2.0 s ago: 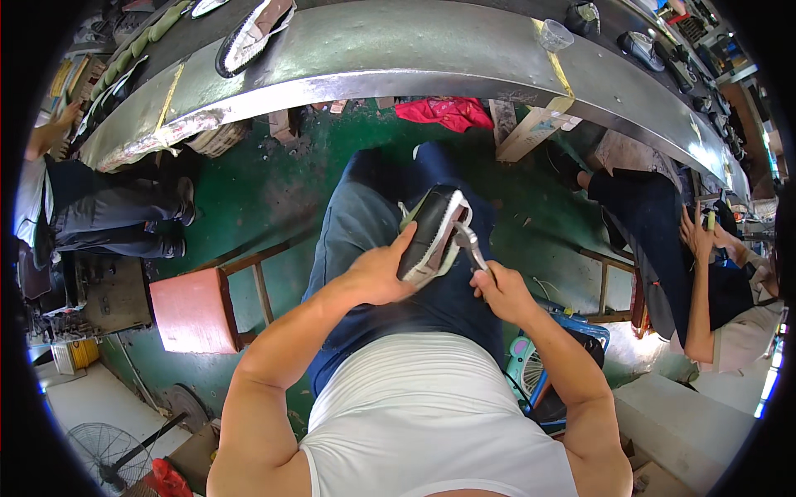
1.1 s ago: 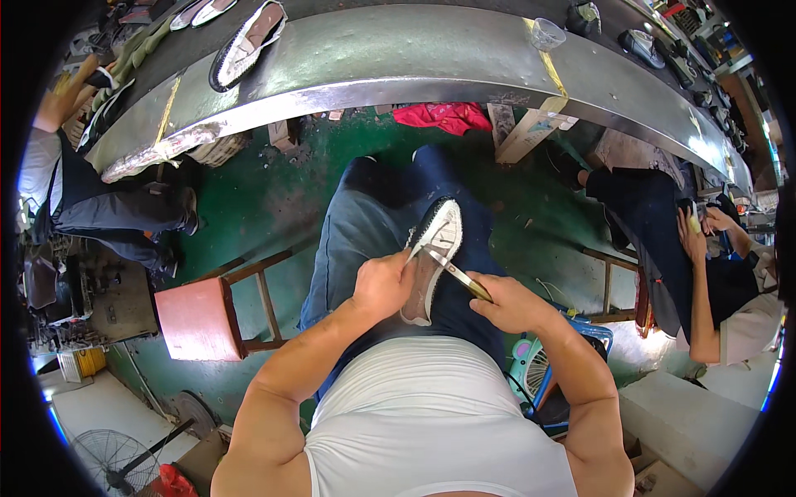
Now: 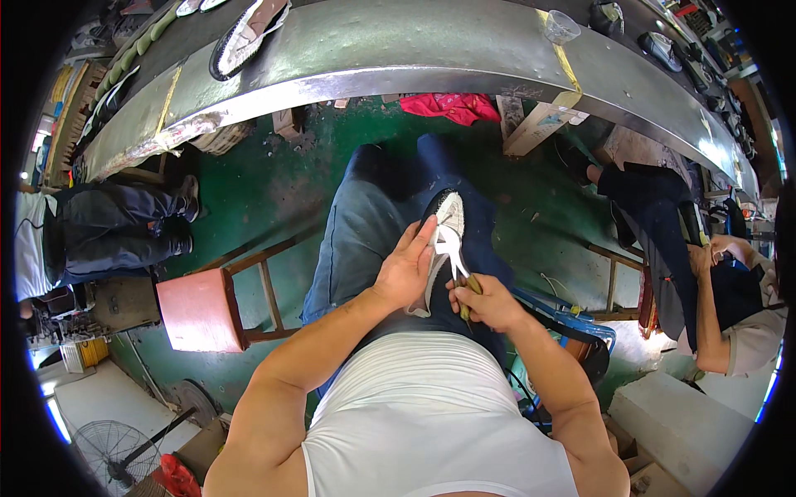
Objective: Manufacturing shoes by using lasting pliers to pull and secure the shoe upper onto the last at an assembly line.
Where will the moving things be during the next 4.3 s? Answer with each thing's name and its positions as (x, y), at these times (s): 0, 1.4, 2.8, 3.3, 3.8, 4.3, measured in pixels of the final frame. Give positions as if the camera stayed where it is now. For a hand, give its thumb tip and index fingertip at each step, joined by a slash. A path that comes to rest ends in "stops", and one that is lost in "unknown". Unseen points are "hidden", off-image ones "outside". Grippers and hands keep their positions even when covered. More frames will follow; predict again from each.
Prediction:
metal lasting pliers: (458, 267) (486, 256) (484, 246) (469, 260) (431, 243) (429, 232)
black and olive loafer on last: (437, 248) (399, 191) outside stops
black and olive loafer on last: (249, 36) (249, 36) (254, 51) (403, 238) stops
left hand: (429, 250)/(431, 217) (363, 223)/(369, 177) (270, 12)/outside (403, 219)/(394, 174) (395, 208)/(394, 178) (395, 201)/(392, 176)
right hand: (458, 289)/(451, 289) (491, 266)/(481, 279) (492, 257)/(475, 270) (468, 289)/(470, 282) (430, 270)/(419, 264) (426, 249)/(423, 260)

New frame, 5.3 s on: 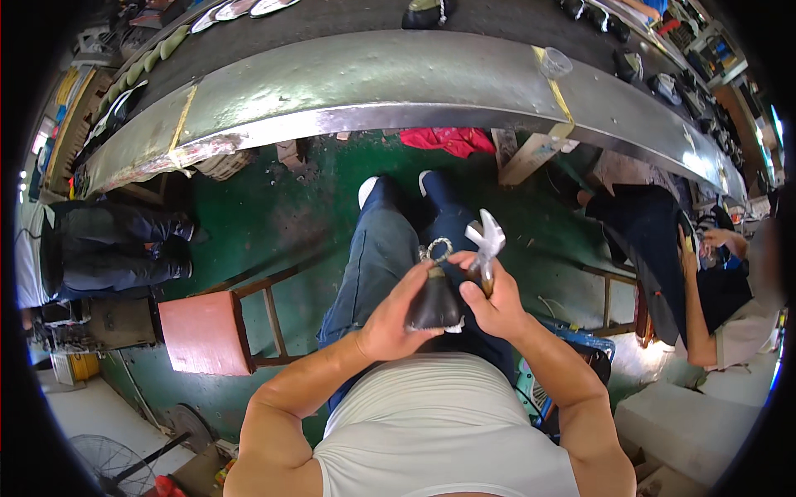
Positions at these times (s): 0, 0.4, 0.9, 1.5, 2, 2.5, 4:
metal lasting pliers: (486, 252) (456, 260) (481, 241) (490, 258) (467, 292) (466, 281) (485, 272)
black and olive loafer on last: (435, 296) (434, 304) (433, 253) (448, 268) (453, 273) (448, 264) (446, 252)
left hand: (436, 327)/(423, 262) (442, 333)/(417, 267) (429, 272)/(420, 241) (428, 298)/(438, 261) (434, 279)/(435, 267) (414, 261)/(419, 257) (420, 294)/(414, 243)
right hand: (462, 285)/(463, 269) (445, 283)/(441, 268) (460, 263)/(467, 256) (476, 286)/(481, 275) (491, 312)/(492, 295) (475, 297)/(481, 285) (483, 295)/(483, 300)

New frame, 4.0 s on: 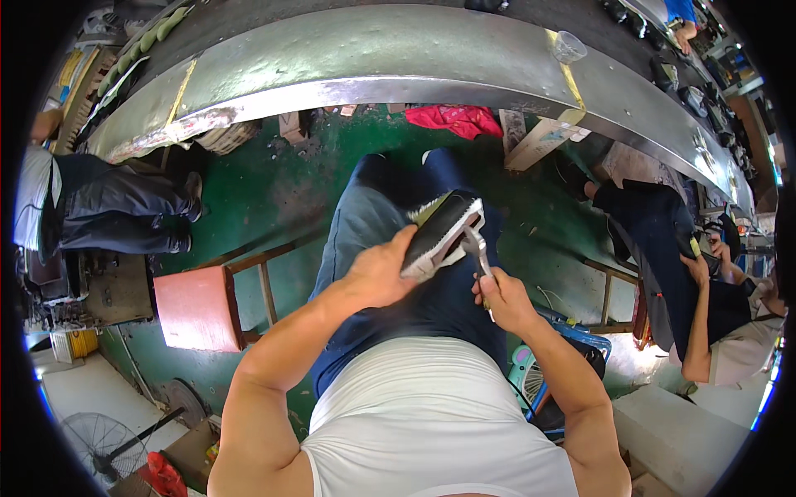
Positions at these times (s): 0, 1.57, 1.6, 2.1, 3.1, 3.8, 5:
metal lasting pliers: (481, 257) (479, 267) (479, 265) (444, 261) (457, 225) (478, 276) (500, 268)
black and olive loafer on last: (442, 235) (451, 256) (451, 257) (426, 252) (440, 251) (444, 250) (435, 242)
left hand: (412, 277)/(409, 224) (433, 254)/(429, 256) (436, 256)/(430, 258) (419, 227)/(417, 215) (447, 230)/(425, 219) (449, 255)/(418, 220) (442, 224)/(418, 209)
right hand: (478, 282)/(478, 286) (485, 292)/(487, 285) (487, 290)/(489, 288) (445, 281)/(453, 282) (467, 233)/(481, 243) (489, 289)/(493, 296) (501, 282)/(491, 287)

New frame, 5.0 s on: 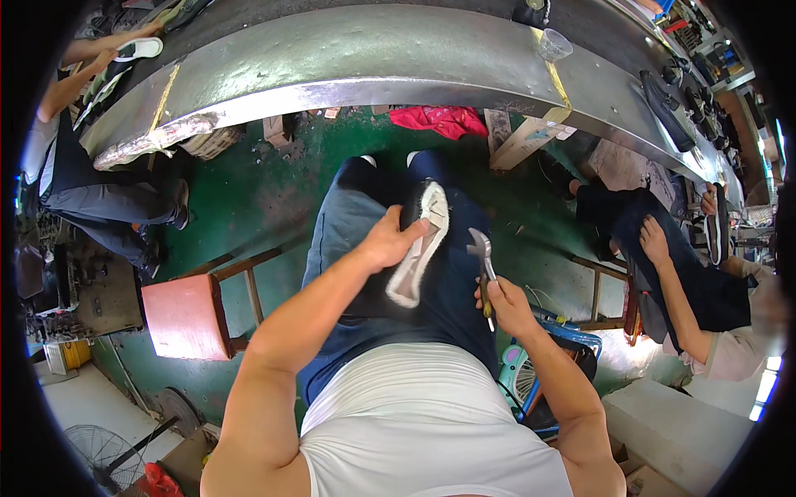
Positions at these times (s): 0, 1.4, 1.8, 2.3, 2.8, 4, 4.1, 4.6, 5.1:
metal lasting pliers: (485, 267) (481, 254) (483, 239) (484, 210) hidden (466, 244) (472, 252) (476, 241) (435, 262)
black and olive loafer on last: (418, 244) (369, 196) outside outside stops
black loafer with white lining on last: hidden outside outside outside outside (337, 137) (391, 213) (415, 242) (403, 249)
left hand: (424, 225)/(401, 211) (378, 167)/(372, 156) outside outside outside (313, 186)/(314, 146) (367, 252)/(349, 197) (441, 210)/(425, 178) (390, 213)/(386, 183)
right hand: (487, 282)/(477, 287) (490, 259)/(468, 274) (496, 244)/(472, 261) (495, 213)/(471, 231) (491, 191)/(468, 207) (479, 247)/(454, 266) (482, 255)/(456, 273) (482, 253)/(466, 264) (432, 291)/(429, 283)

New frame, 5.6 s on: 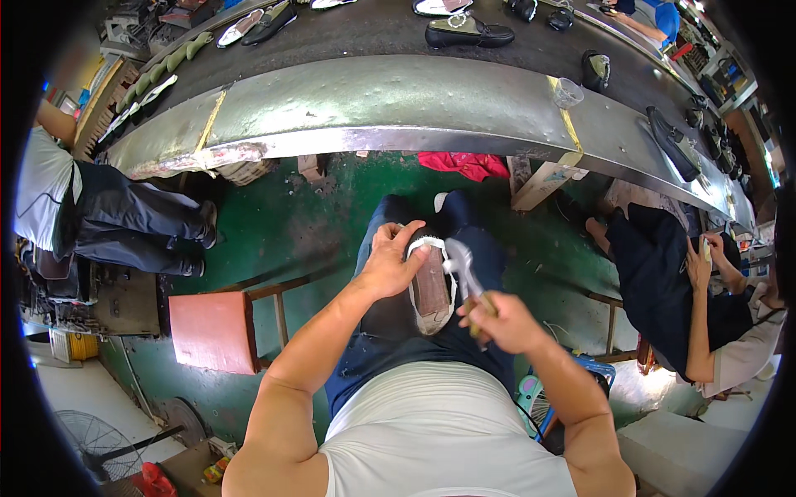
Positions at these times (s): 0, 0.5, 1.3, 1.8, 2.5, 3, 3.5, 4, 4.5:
metal lasting pliers: (470, 283) (464, 287) (463, 275) (464, 276) (459, 275) (486, 324) (509, 252) (481, 308) (466, 315)
black loafer with white lining on last: (432, 283) (435, 284) (436, 282) (433, 280) (431, 281) (435, 263) (443, 256) (455, 288) (460, 290)
left hand: (426, 251)/(420, 223) (430, 249)/(426, 225) (432, 242)/(428, 221) (427, 239)/(426, 222) (423, 245)/(424, 223) (440, 281)/(415, 219) (448, 284)/(435, 216) (438, 295)/(444, 270) (433, 306)/(432, 279)
right hand: (474, 309)/(467, 305) (466, 306)/(453, 305) (464, 295)/(458, 296) (464, 299)/(465, 299) (459, 287)/(463, 282) (491, 339)/(485, 318) (498, 277)/(503, 270) (490, 329)/(491, 318) (492, 333)/(489, 313)

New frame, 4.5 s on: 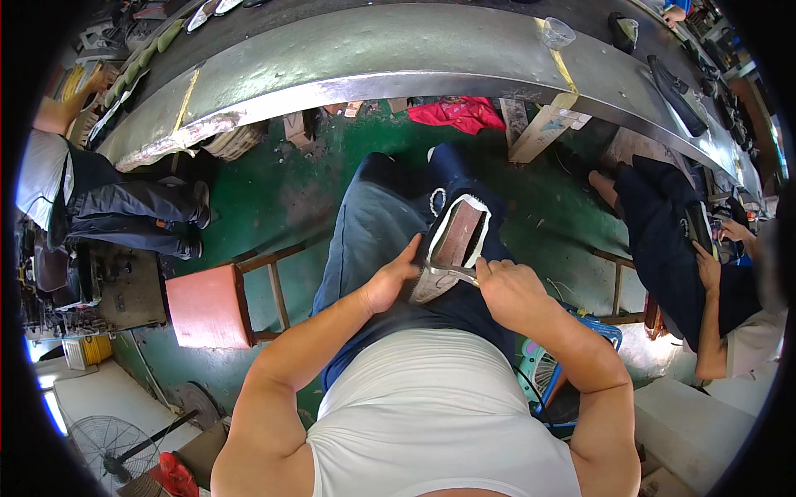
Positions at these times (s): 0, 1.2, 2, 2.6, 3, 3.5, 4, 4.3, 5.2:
metal lasting pliers: (458, 273) (476, 242) (502, 255) (490, 268) (476, 262) (461, 252) (463, 254) (484, 245) (470, 239)
black loafer with white lining on last: (450, 246) (459, 237) (445, 229) (440, 235) (454, 243) (441, 240) stops
left hand: (421, 264)/(422, 236) (443, 268)/(460, 239) (411, 260)/(423, 198) (432, 246)/(431, 222) (435, 259)/(432, 259) (429, 229)/(429, 215) (438, 235)/(434, 205) (439, 237)/(445, 210) (435, 278)/(421, 230)
right hand: (487, 292)/(483, 270) (485, 259)/(492, 251) (502, 272)/(498, 278) (497, 301)/(494, 289) (484, 279)/(481, 279) (467, 274)/(474, 271) (459, 274)/(457, 276) (485, 259)/(479, 272) (478, 261)/(486, 264)

